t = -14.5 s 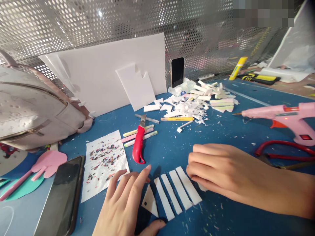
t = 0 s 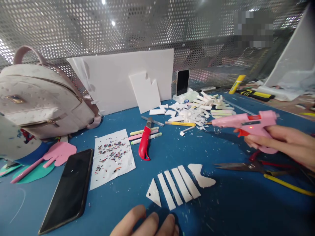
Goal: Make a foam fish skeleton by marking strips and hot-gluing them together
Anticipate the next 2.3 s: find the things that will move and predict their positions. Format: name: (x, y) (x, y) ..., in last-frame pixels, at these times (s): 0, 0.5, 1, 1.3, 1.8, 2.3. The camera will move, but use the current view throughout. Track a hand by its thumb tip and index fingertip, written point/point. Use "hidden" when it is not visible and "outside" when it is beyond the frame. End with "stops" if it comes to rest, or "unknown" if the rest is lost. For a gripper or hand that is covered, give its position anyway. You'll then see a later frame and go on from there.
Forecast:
pink hot glue gun: (251, 123) (261, 136) (265, 131) (269, 130) (282, 131) hidden
right hand: (247, 138)/(245, 140) (262, 148)/(254, 149) (265, 146)/(258, 145) (269, 145)/(256, 144) (284, 147)/(274, 149) unknown

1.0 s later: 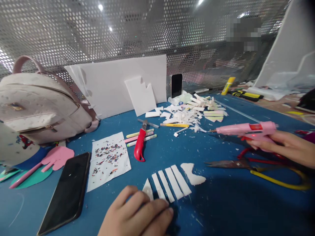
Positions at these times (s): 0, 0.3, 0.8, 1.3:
pink hot glue gun: (251, 130) (253, 129) (264, 129) hidden
right hand: (251, 144)/(246, 144) (252, 143)/(243, 142) (265, 144)/(259, 147) unknown

